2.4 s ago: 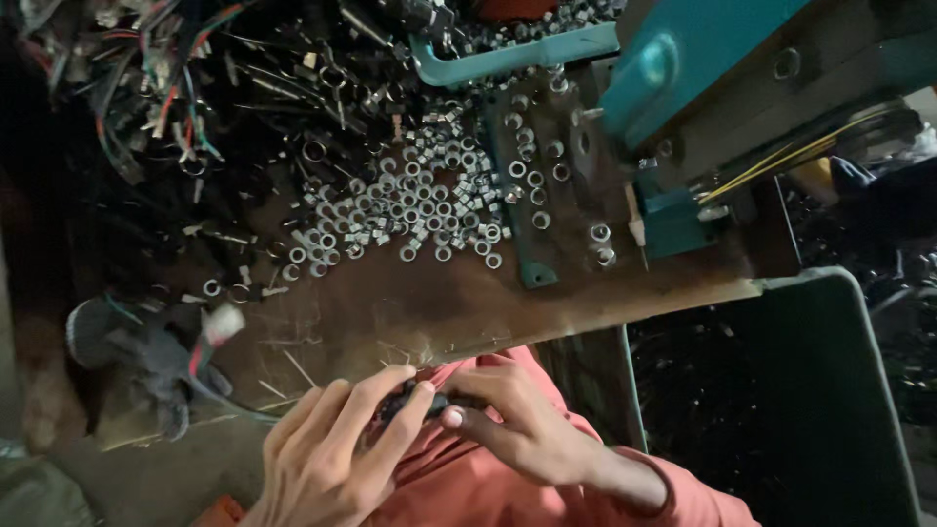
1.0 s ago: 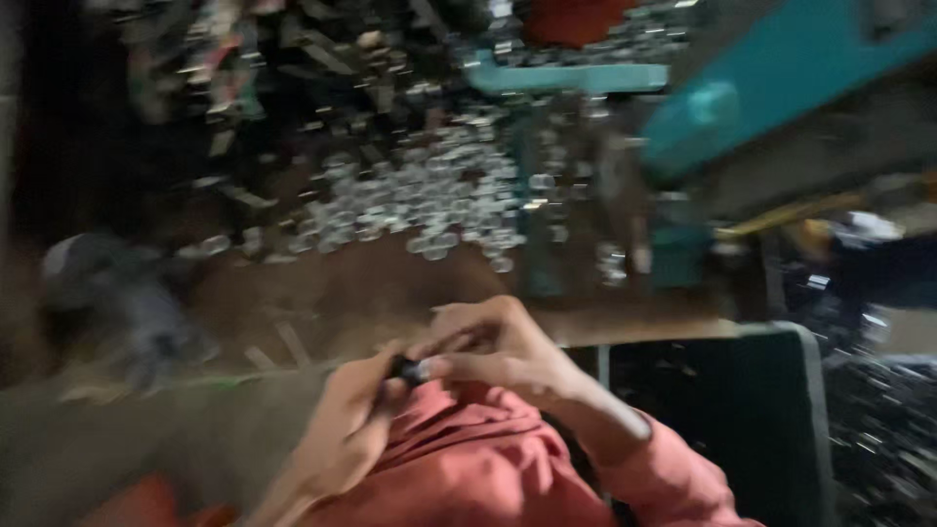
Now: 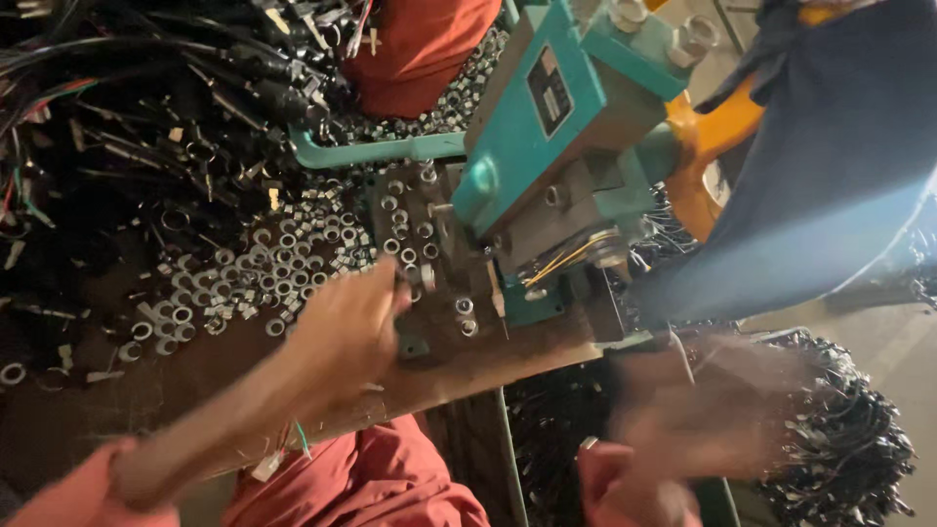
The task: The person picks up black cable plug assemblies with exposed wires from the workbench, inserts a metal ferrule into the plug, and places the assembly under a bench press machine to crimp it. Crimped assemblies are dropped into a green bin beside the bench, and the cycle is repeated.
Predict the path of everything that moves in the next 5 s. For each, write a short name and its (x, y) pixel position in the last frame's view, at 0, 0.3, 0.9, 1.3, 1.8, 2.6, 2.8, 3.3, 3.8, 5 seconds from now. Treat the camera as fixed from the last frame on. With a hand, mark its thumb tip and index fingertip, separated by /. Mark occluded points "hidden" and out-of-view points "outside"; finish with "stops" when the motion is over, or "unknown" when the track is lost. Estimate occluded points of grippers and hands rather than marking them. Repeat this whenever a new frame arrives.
black cable plug assembly: (404, 278) (423, 221) (361, 238) outside outside outside outside hidden hidden hidden
black cable plug assembly: hidden hidden hidden hidden hidden hidden hidden (344, 506) outside (224, 496)
black-headed keys on a ring: hidden (335, 390) (335, 390) (351, 407) (349, 452) outside outside hidden hidden hidden
metal ferrule: (427, 275) (434, 218) (385, 235) outside (293, 513) outside hidden hidden hidden hidden
orange press lever wrapped in dark cloth: (805, 146) (791, 143) (689, 242) hidden hidden hidden hidden hidden hidden (706, 222)
left hand: (395, 310)/(397, 293) (415, 262)/(407, 236) (368, 288)/(355, 261) outside outside/(256, 508) unknown
right hand: (631, 330)/(654, 308) (771, 217)/(809, 181) (621, 410)/(661, 376) (353, 424)/(348, 388) (335, 484)/(341, 485) outside outside/(789, 515) (382, 501)/(372, 487) outside/(294, 526) (231, 523)/(217, 511)

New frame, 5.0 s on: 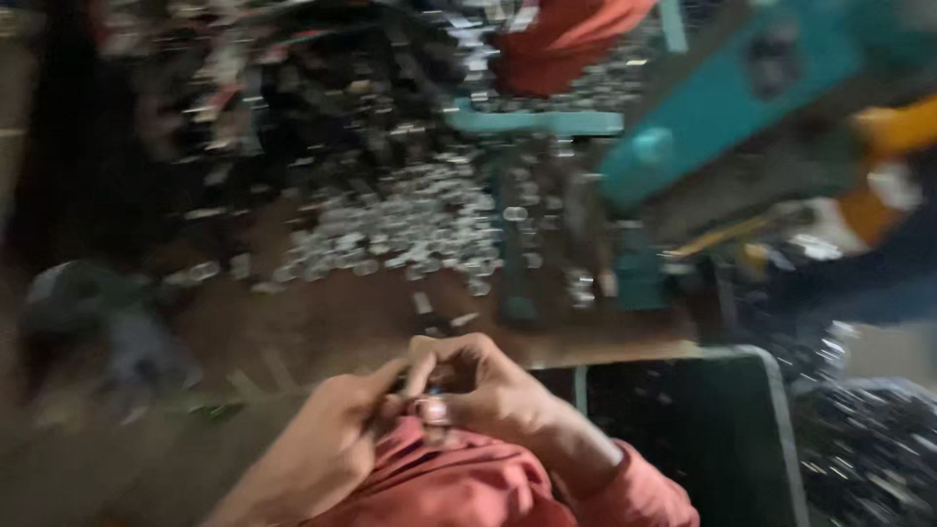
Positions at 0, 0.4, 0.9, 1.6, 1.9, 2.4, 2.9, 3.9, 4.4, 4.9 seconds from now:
black cable plug assembly: (404, 389) (506, 382) (569, 192) (474, 337) (399, 431) (402, 424) (469, 403) outside hidden hidden
black-headed keys on a ring: (439, 319) (439, 319) (439, 319) (447, 328) (451, 332) (466, 376) (510, 377) outside hidden hidden
metal ferrule: (433, 410) (525, 399) (515, 376) (501, 342) (424, 426) (419, 414) hidden hidden hidden hidden
orange press lever wrapped in dark cloth: (893, 205) (893, 205) outside (900, 216) hidden hidden hidden hidden hidden hidden
left hand: (398, 404)/(413, 395) (482, 395)/(497, 394) (553, 235)/(549, 201) (452, 333)/(473, 335) (401, 453)/(416, 416) (393, 445)/(403, 407) (433, 456)/(449, 407) unknown
right hand: (418, 406)/(409, 395) (541, 396)/(532, 364) outside (598, 370)/(593, 320) (472, 347)/(460, 319) (469, 400)/(481, 392) (523, 388)/(553, 381) outside (591, 408)/(613, 394) (435, 398)/(424, 370)

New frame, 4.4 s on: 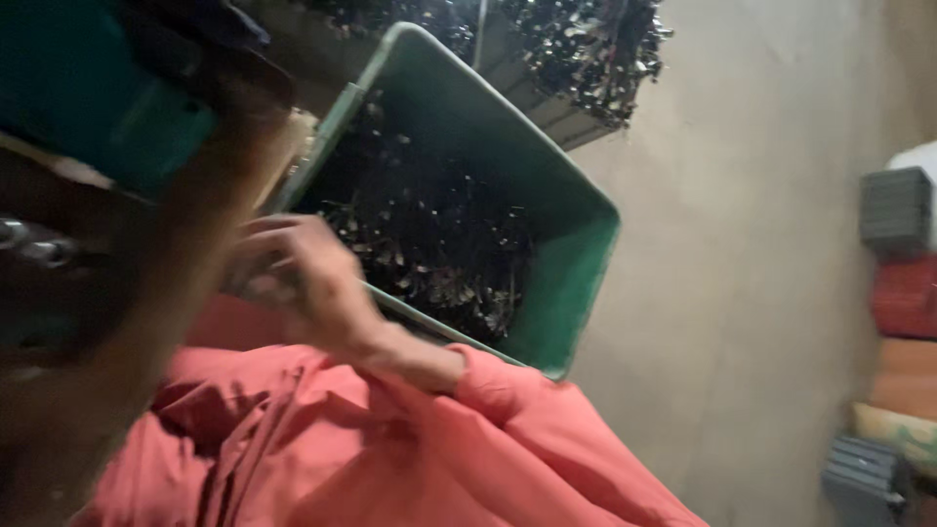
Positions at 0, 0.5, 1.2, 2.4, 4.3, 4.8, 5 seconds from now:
right hand: (252, 278)/(245, 246) outside outside outside unknown

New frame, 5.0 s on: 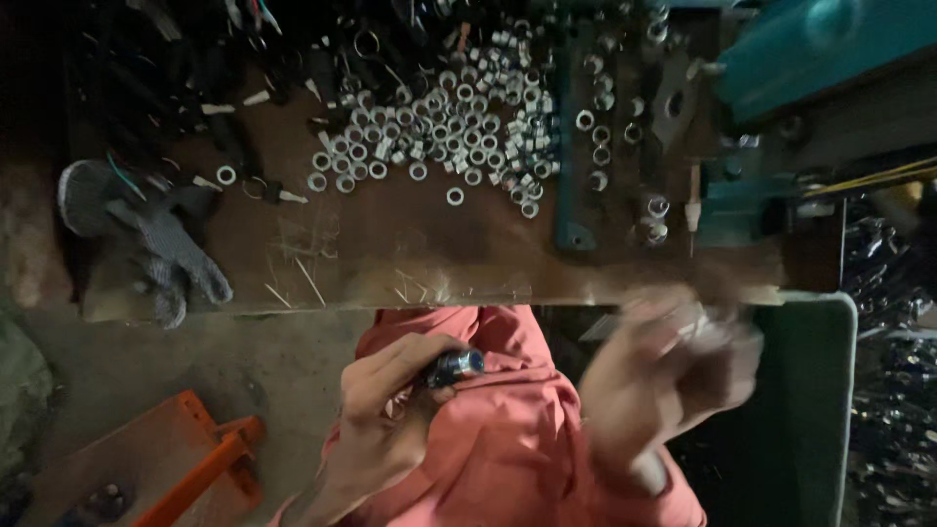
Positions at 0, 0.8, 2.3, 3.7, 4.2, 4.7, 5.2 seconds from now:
black cable plug assembly: hidden hidden hidden (404, 329) (486, 302) (669, 81) (630, 51)
black-headed keys on a ring: (666, 322) (523, 335) hidden hidden hidden hidden hidden
metal ferrule: hidden hidden hidden (457, 225) (510, 302) (578, 178) (652, 43)
right hand: (647, 344)/(666, 317) (520, 338)/(533, 344) (659, 386)/(721, 333) (471, 243)/(463, 217) (651, 347)/(661, 327) outside unknown

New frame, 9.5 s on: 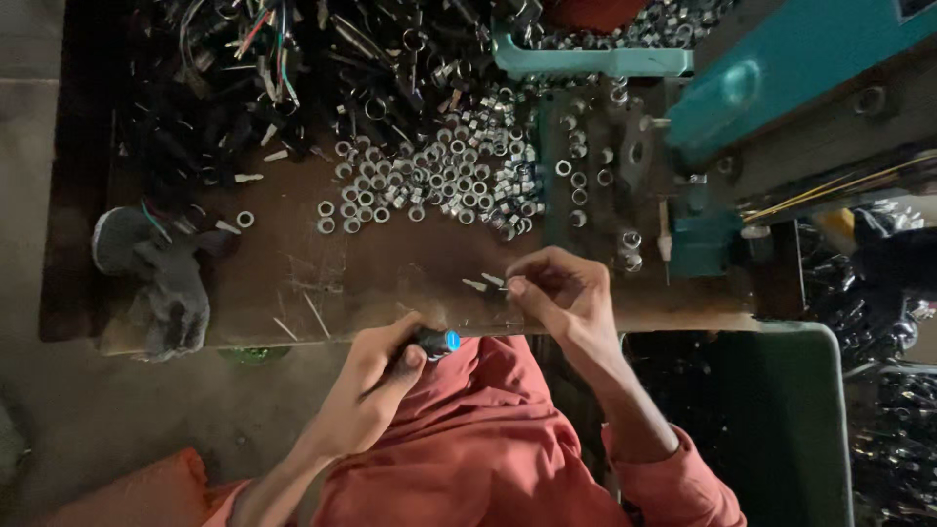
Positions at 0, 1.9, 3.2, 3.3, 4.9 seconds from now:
black cable plug assembly: (432, 344) (603, 138) (461, 371) (465, 373) outside
black-headed keys on a ring: (492, 284) (492, 284) (512, 368) (515, 375) hidden
metal ferrule: (515, 284) (622, 135) (479, 367) (483, 370) hidden
left hand: (425, 347)/(432, 354) (587, 174)/(607, 151) (437, 395)/(461, 348) (434, 400)/(463, 349) unknown

